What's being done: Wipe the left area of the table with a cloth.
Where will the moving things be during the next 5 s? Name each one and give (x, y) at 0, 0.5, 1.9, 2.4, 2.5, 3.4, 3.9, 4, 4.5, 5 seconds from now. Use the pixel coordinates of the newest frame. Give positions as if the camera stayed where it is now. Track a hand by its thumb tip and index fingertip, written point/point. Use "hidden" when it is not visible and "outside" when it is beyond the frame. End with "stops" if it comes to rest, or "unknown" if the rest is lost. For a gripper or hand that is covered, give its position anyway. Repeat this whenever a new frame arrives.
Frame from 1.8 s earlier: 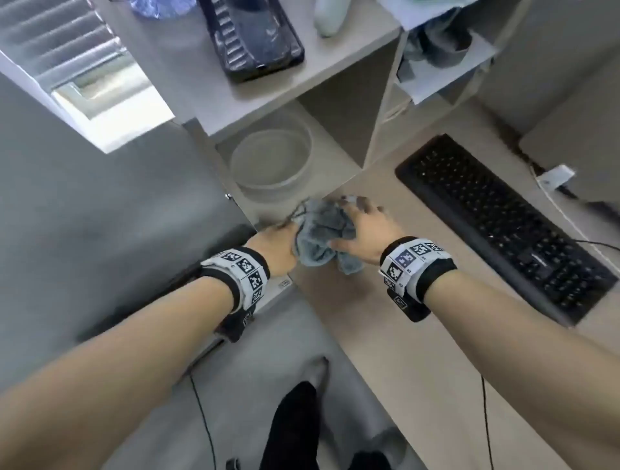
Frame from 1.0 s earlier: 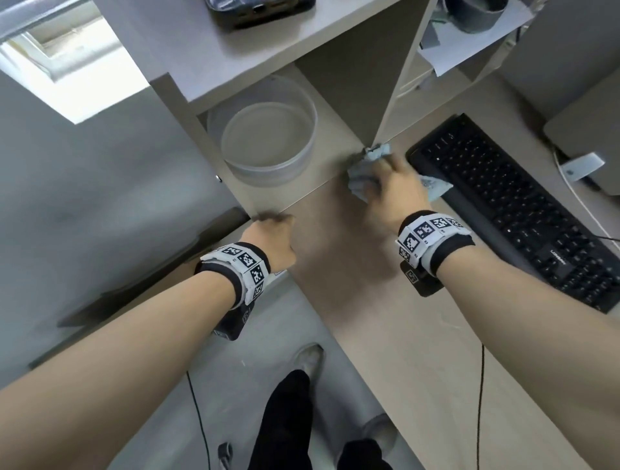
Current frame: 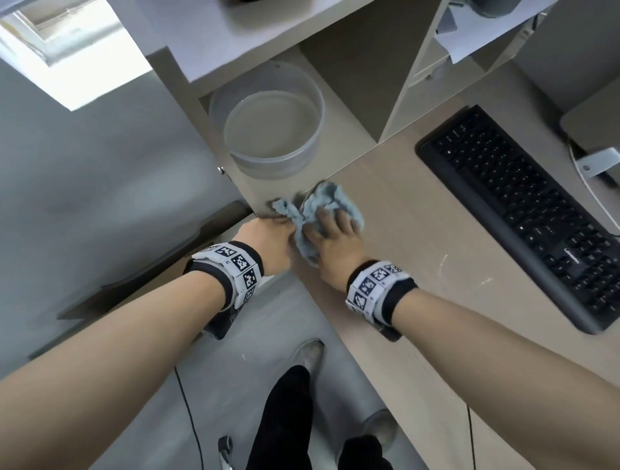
light blue cloth: (320, 215) (363, 252) (491, 277) (479, 252) (451, 236) (425, 331) (360, 226) (333, 204) (328, 274) (521, 367)
left hand: (288, 249)/(298, 236) (308, 266)/(298, 226) (309, 268)/(304, 236) (302, 265)/(306, 234) (299, 268)/(307, 233) (310, 332)/(314, 284) (274, 300)/(284, 253) (269, 293)/(274, 248) (286, 298)/(284, 259) (371, 387)/(370, 340)
right hand: (316, 261)/(306, 224) (363, 295)/(356, 257) (468, 306)/(483, 277) (462, 283)/(473, 249) (431, 271)/(439, 231) (444, 373)/(423, 331) (364, 268)/(354, 223) (338, 247)/(327, 203) (335, 320)/(315, 285) (521, 410)/(515, 363)

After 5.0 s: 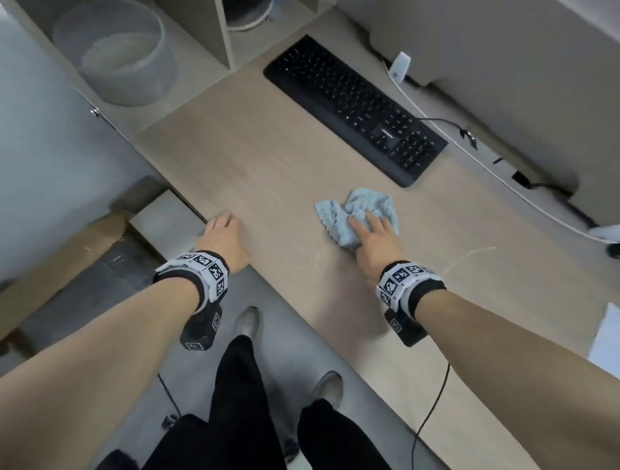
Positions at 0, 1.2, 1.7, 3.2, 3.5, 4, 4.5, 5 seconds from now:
light blue cloth: (356, 216) (401, 189) (282, 248) (237, 225) (358, 202) (426, 229) (500, 255) (512, 260)
left hand: (236, 252)/(236, 220) (234, 252)/(243, 223) (238, 254)/(240, 224) (191, 243)/(188, 245) (218, 201)/(228, 195) (326, 214)/(338, 194) (382, 215)/(399, 199) (393, 221)/(420, 209)
right hand: (361, 249)/(352, 216) (402, 214)/(401, 195) (300, 268)/(287, 248) (242, 263)/(222, 242) (345, 232)/(352, 209) (404, 258)/(420, 236) (470, 268)/(500, 251) (488, 278)/(525, 256)

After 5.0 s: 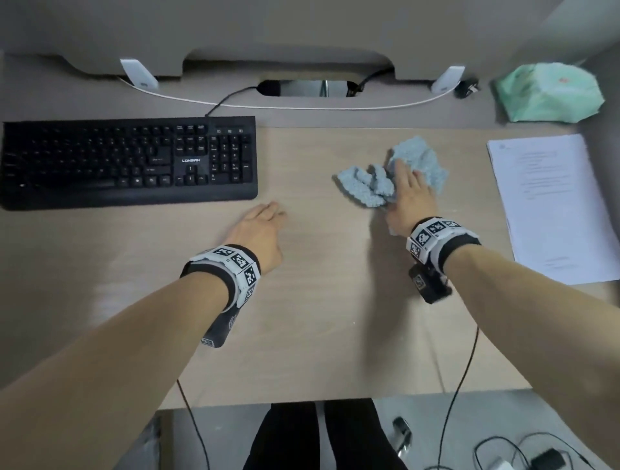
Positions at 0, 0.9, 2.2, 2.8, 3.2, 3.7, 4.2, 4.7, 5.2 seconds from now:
light blue cloth: (392, 176) (432, 194) (322, 310) (280, 318) (319, 314) (423, 369) (309, 323) (247, 290) (289, 298)
left hand: (269, 242)/(284, 205) (272, 248)/(285, 208) (268, 251)/(281, 216) (232, 295)/(260, 255) (232, 296)/(261, 256) (233, 296)/(261, 260) (234, 295)/(263, 257) (207, 292)/(231, 252) (217, 281)/(236, 255)
right hand: (387, 209)/(399, 164) (426, 225)/(443, 190) (318, 341)/(331, 302) (272, 366)/(283, 319) (315, 351)/(325, 317) (412, 406)/(441, 390) (299, 378)/(303, 337) (234, 344)/(227, 300) (260, 344)/(267, 302)

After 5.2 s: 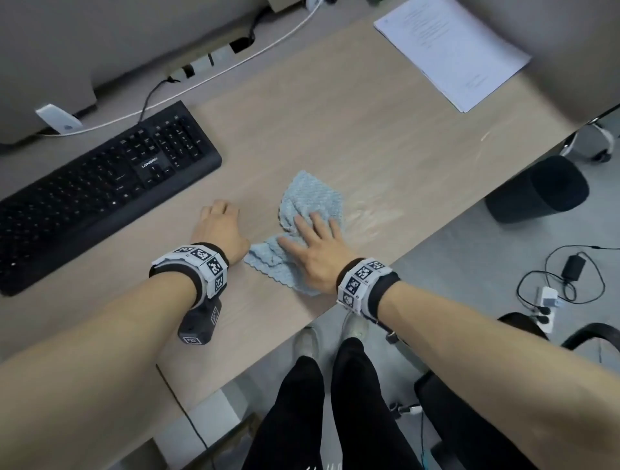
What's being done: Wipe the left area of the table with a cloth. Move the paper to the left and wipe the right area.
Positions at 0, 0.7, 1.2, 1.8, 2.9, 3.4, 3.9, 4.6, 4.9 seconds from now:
light blue cloth: (298, 231) (433, 190) (498, 135) (522, 128) (513, 135) (468, 171) (412, 166) stops
stack of white printed paper: (451, 50) (451, 50) (451, 50) (451, 50) (451, 50) (451, 50) (451, 50) (445, 40) (433, 47)
left hand: (233, 239)/(235, 215) (369, 178)/(373, 153) (400, 133)/(395, 116) (396, 135)/(397, 117) (394, 137)/(397, 117) (395, 137)/(397, 118) (391, 114)/(388, 120) (442, 62)/(430, 74) (423, 53)/(416, 71)
right hand: (297, 268)/(283, 235) (457, 215)/(445, 176) (527, 154)/(521, 112) (541, 137)/(539, 102) (535, 129)/(538, 112) (495, 154)/(494, 148) (473, 83)/(478, 88) (505, 59)/(517, 57) (499, 53)/(501, 52)

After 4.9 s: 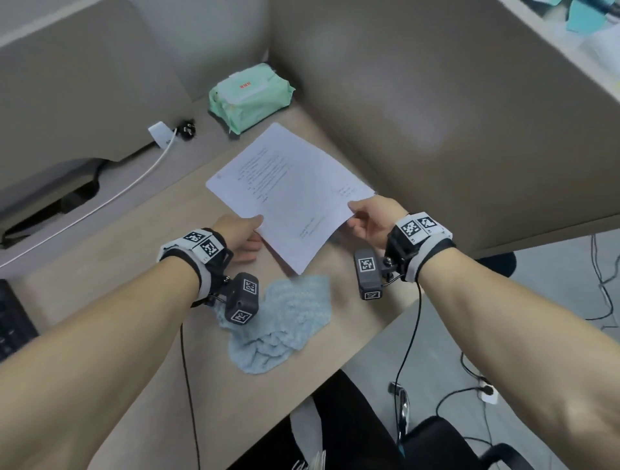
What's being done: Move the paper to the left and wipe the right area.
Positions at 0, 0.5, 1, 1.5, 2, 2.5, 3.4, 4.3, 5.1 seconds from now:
light blue cloth: (277, 322) (277, 322) (277, 322) (266, 324) (255, 270) (302, 197) (313, 150) (366, 206) (352, 190)
stack of white printed paper: (289, 194) (205, 216) (82, 265) (105, 318) (94, 314) stops
left hand: (264, 216)/(260, 233) (176, 259)/(185, 282) (25, 312)/(25, 301) (42, 338)/(4, 337) (151, 272)/(128, 254) (198, 224)/(182, 206) (220, 210)/(195, 180) stops
right hand: (349, 209)/(350, 208) (234, 220)/(233, 227) (145, 290)/(146, 290) (218, 321)/(236, 305) (237, 279)/(242, 247) (296, 229)/(280, 202) (304, 182)/(297, 148) (351, 233)/(354, 199) (341, 213)/(340, 185)

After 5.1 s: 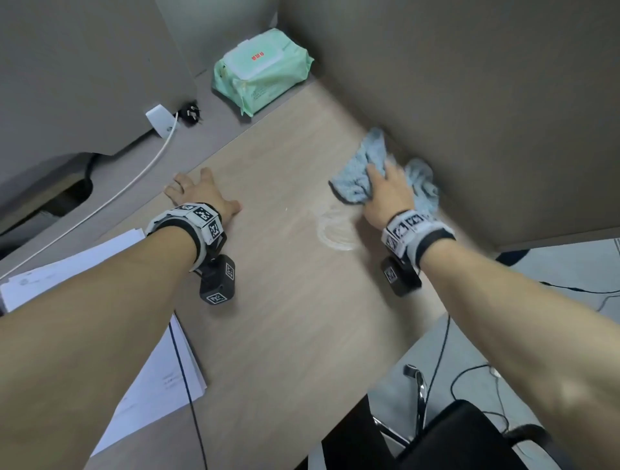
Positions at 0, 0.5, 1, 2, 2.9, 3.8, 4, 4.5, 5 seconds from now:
light blue cloth: (383, 176) (438, 221) (350, 218) (330, 181) (330, 181) (312, 173) (281, 118) (242, 116) (227, 104)
green pack of wet wipes: (263, 71) (263, 71) (263, 71) (260, 71) (174, 212) (193, 254) stops
left hand: (238, 206)/(204, 175) (237, 206)/(202, 178) (261, 226)/(229, 187) (245, 115)/(223, 115) (132, 200)/(125, 225) (209, 193)/(182, 184) (209, 169)/(182, 169) (224, 164)/(198, 162) (210, 175)/(196, 167)
right hand: (373, 203)/(369, 171) (425, 249)/(432, 214) (346, 250)/(333, 212) (279, 44)/(306, 34) (198, 198)/(212, 192) (313, 192)/(309, 175) (283, 139)/(279, 119) (251, 163)/(239, 140) (254, 143)/(235, 127)

